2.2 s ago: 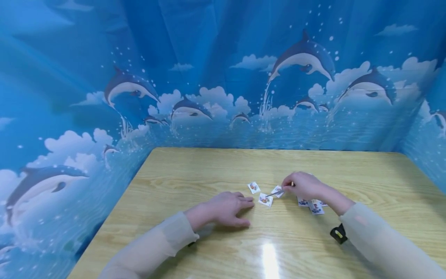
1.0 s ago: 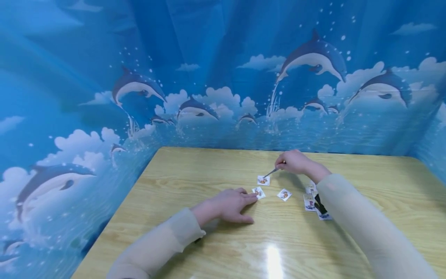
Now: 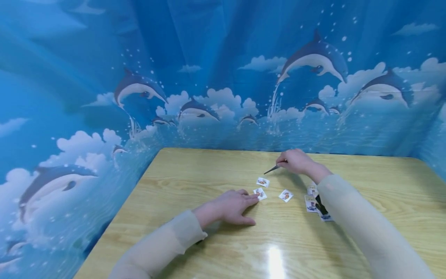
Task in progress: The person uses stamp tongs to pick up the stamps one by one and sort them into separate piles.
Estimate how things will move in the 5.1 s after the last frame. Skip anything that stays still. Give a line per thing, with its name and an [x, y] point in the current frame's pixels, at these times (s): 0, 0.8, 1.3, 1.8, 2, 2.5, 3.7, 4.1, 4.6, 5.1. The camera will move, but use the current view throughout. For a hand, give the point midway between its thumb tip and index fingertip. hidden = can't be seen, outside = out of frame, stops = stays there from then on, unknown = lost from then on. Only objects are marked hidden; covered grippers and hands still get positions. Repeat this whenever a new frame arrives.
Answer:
metal stamp tongs: [274, 168] [277, 183] [277, 182] [277, 188] [277, 189] [273, 189] [267, 179] [264, 179] [273, 186] [272, 191]
left hand: [258, 211] [258, 211] [259, 211] [256, 208] [256, 209] [256, 210] [248, 204] stops
right hand: [277, 165] [281, 183] [281, 181] [282, 187] [281, 189] [276, 189] [270, 177] [268, 177] [277, 187] [277, 193]

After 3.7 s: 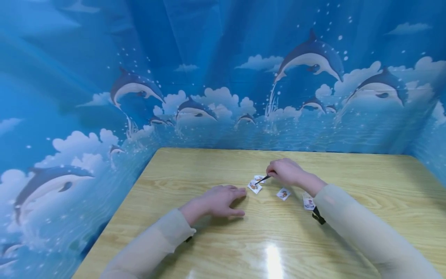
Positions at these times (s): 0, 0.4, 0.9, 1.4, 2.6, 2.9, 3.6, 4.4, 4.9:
metal stamp tongs: [265, 178] [262, 178] [270, 185] [270, 190] [271, 183] [277, 182] [304, 190] [303, 196] [303, 198]
left hand: [246, 203] [247, 202] [245, 200] [246, 201] [248, 202] [249, 203] [277, 215] stops
right hand: [268, 176] [265, 176] [275, 185] [275, 192] [274, 182] [280, 181] [308, 191] [309, 196] [308, 198]

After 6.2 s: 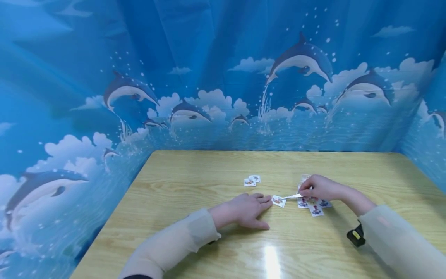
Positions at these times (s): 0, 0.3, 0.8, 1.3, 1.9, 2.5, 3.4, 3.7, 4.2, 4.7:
metal stamp tongs: [295, 196] [294, 194] [291, 191] [283, 184] [271, 178] [270, 177] [289, 179] [308, 184] [344, 191] [358, 195]
white stamp with cartoon picture: [279, 201] [278, 201] [277, 199] [270, 192] [259, 186] stops
right hand: [300, 196] [297, 194] [294, 190] [286, 182] [275, 176] [273, 175] [293, 181] [313, 188] [344, 194] [364, 199]

